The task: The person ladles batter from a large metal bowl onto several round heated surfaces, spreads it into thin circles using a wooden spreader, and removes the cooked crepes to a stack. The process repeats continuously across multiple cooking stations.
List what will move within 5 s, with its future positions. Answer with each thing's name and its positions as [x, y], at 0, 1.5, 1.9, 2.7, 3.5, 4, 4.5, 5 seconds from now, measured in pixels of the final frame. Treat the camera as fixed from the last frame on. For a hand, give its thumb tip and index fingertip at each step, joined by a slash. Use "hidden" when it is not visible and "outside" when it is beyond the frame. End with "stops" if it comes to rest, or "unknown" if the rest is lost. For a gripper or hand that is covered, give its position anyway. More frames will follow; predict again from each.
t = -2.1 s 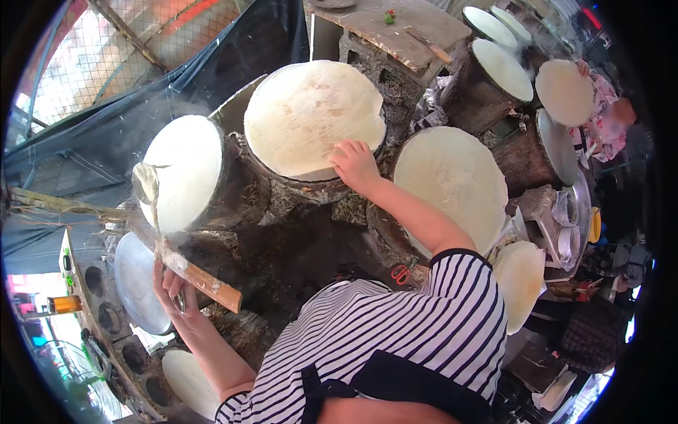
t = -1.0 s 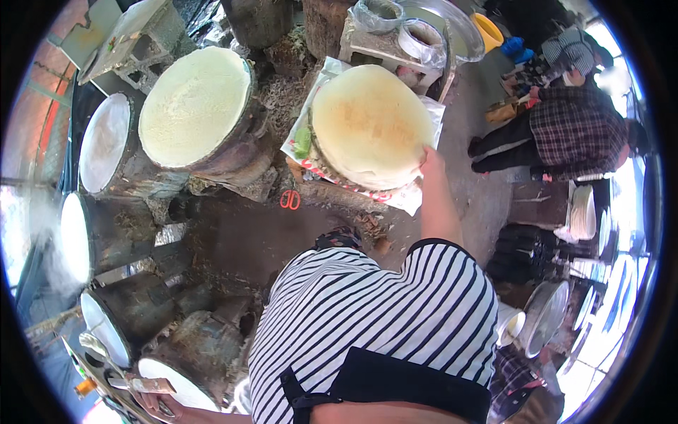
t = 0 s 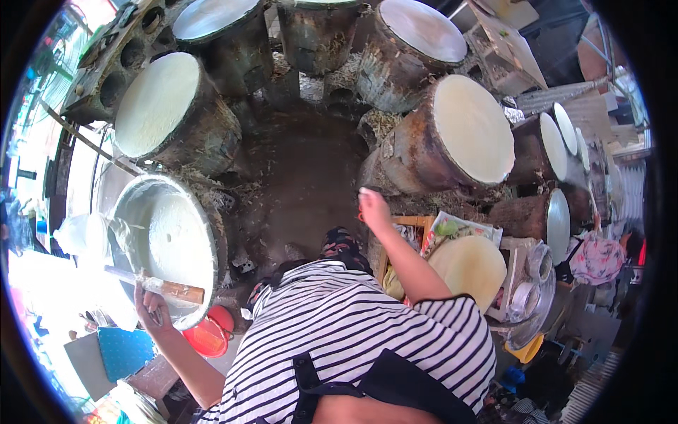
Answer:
batter-coated metal ladle: [127, 258] [164, 220] [170, 232] [190, 257] [138, 234] [164, 257] [126, 147] outside
long spreader with wooden handle: [154, 284] [169, 232] [195, 228] [167, 211] [130, 186] [131, 152] [193, 51] outside
left hand: [135, 287]/[141, 277] [165, 237]/[167, 224] [181, 241]/[184, 240] [198, 247]/[204, 248] [145, 240]/[147, 233] [173, 261]/[174, 259] [130, 164]/[139, 159] outside
right hand: [362, 196]/[363, 192] [363, 86]/[365, 86] [247, 118]/[247, 129] [177, 184]/[180, 183] [143, 156]/[146, 155] [145, 131]/[137, 135] [212, 71]/[212, 73] [278, 8]/[279, 10]

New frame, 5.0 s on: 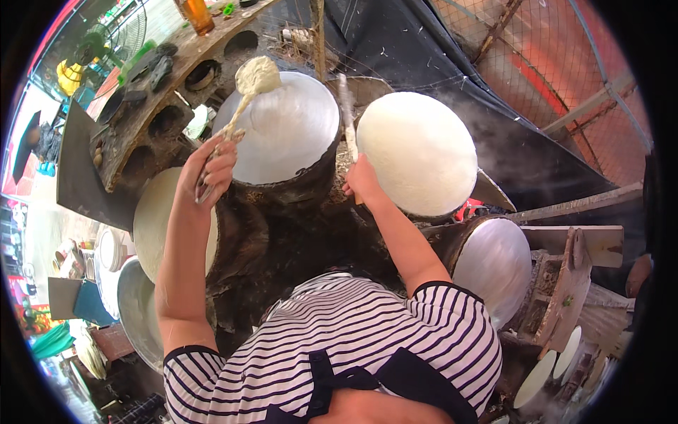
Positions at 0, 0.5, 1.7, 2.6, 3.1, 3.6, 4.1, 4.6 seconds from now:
batter-coated metal ladle: [234, 121] [282, 98] [262, 106] [238, 124] [224, 135] [215, 143] [210, 149] [200, 163]
long spreader with wooden handle: [351, 138] [342, 142] [320, 139] [310, 120] [284, 122] [294, 116] [282, 125] [276, 126]
left hand: [218, 136]/[218, 148] [282, 112]/[282, 122] [259, 141]/[251, 121] [252, 147]/[253, 154] [239, 158]/[241, 162] [229, 165]/[233, 167] [225, 170]/[230, 174] [217, 182]/[223, 181]
right hand: [352, 165]/[354, 164] [343, 175]/[341, 175] [318, 171]/[320, 161] [316, 148]/[315, 142] [295, 145]/[294, 142] [304, 135]/[302, 130] [295, 137]/[291, 131] [307, 136]/[299, 132]

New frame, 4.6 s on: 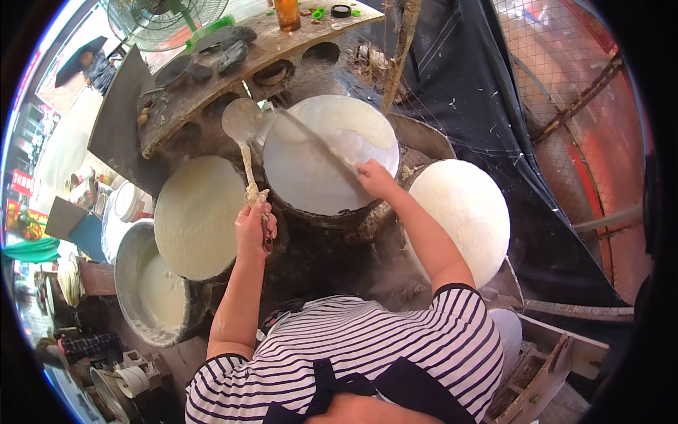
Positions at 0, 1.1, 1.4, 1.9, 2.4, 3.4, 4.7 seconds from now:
batter-coated metal ladle: [249, 172] [225, 194] [224, 202] [213, 202] [214, 207] [259, 214] [281, 213]
long spreader with wooden handle: [334, 154] [331, 141] [341, 164] [270, 188] [282, 205] [315, 220] [347, 211]
left hand: [260, 198]/[267, 198] [237, 220]/[245, 224] [235, 227]/[243, 234] [219, 230]/[223, 236] [217, 235]/[220, 241] [259, 239]/[261, 246] [281, 237]/[289, 237]
right hand: [360, 175]/[353, 167] [367, 146]/[355, 144] [392, 166]/[386, 160] [269, 210]/[266, 217] [279, 223]/[273, 230] [315, 241]/[310, 254] [360, 241]/[362, 246]

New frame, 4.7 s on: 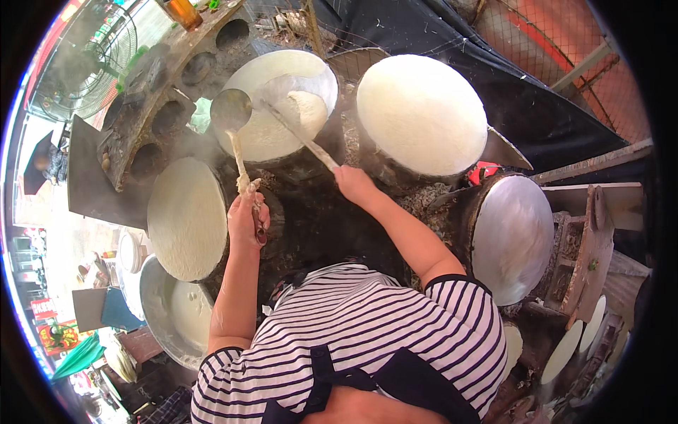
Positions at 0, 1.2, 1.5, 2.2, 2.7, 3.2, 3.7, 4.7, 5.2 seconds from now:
batter-coated metal ladle: [240, 164] [233, 154] [238, 148] [242, 147] [230, 151] [224, 156] [239, 127] [99, 252] [142, 322]
long spreader with wooden handle: [310, 145] [323, 91] [330, 95] [316, 104] [323, 101] [291, 106] [296, 159] [299, 145] [301, 109]
left hand: [249, 185]/[259, 185] [236, 178]/[247, 176] [241, 172]/[250, 178] [245, 170]/[251, 178] [237, 173]/[244, 177] [234, 172]/[240, 179] [247, 156]/[241, 152] [98, 276]/[98, 265] [142, 334]/[144, 338]
right hand: [335, 167]/[341, 172] [335, 115]/[334, 96] [336, 131]/[337, 108] [322, 138]/[325, 113] [332, 143]/[331, 119] [319, 128]/[308, 112] [296, 183]/[302, 164] [334, 166]/[327, 150] [326, 133]/[321, 119]

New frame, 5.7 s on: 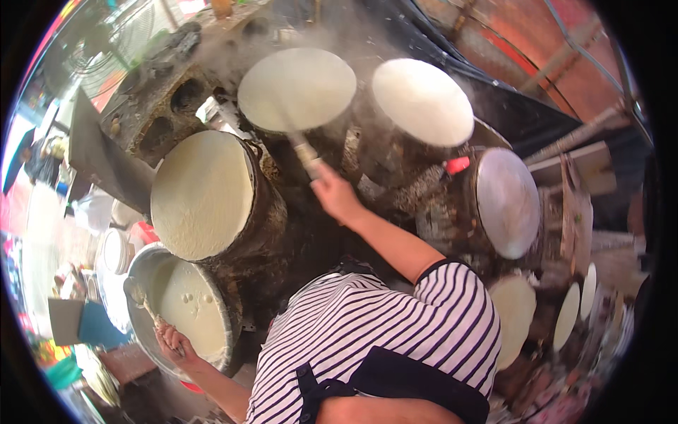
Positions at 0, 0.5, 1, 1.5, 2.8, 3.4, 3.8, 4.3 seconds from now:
batter-coated metal ladle: [153, 315] [183, 330] [221, 353] [220, 368] [197, 359] [199, 344] [209, 325] [200, 326]
long spreader with wooden handle: [303, 151] [197, 336] [227, 351] [226, 363] [212, 364] [207, 324] [206, 300] [211, 308]
thin round crepe: [512, 318] [512, 318] [496, 321] [524, 322] outside hidden hidden hidden
left hand: [155, 330]/[158, 331] [190, 343]/[187, 329] [228, 365]/[220, 353] [227, 375]/[222, 363] [195, 362]/[198, 362] [206, 346]/[213, 348] [221, 328]/[227, 330] [205, 328]/[207, 330]
right hand: [315, 184]/[318, 164] [234, 330]/[237, 319] [464, 368]/[477, 359] [522, 367]/[518, 367] [430, 401]/[425, 401] [230, 333]/[233, 332] [225, 298]/[228, 295] [227, 301]/[232, 299]

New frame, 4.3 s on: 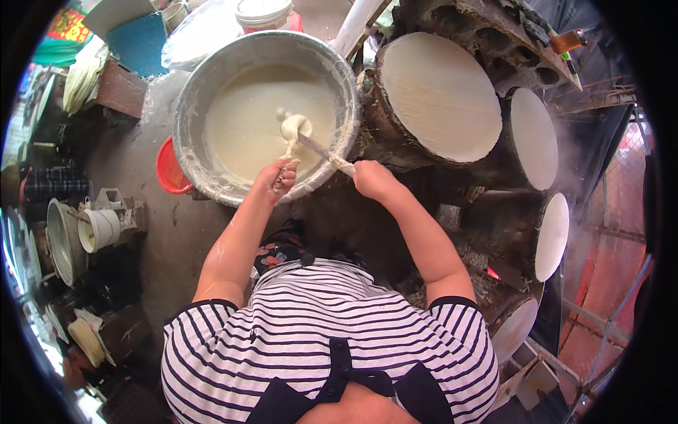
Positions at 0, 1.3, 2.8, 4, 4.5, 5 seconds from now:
batter-coated metal ladle: [288, 153] [223, 181] [543, 316] [505, 347] [516, 345] [527, 337]
long spreader with wooden handle: [331, 157] [326, 180] [491, 351] [479, 348] [483, 348] [484, 352]
left hand: [289, 159]/[289, 163] [207, 205]/[208, 222] [542, 307]/[538, 309] [504, 332]/[509, 337] [511, 330]/[518, 334] [519, 333]/[516, 330]
right hand: [357, 173]/[360, 176] [362, 203]/[360, 210] [470, 346]/[471, 343] [473, 334]/[472, 337] [478, 336]/[476, 341] [480, 341]/[479, 343]

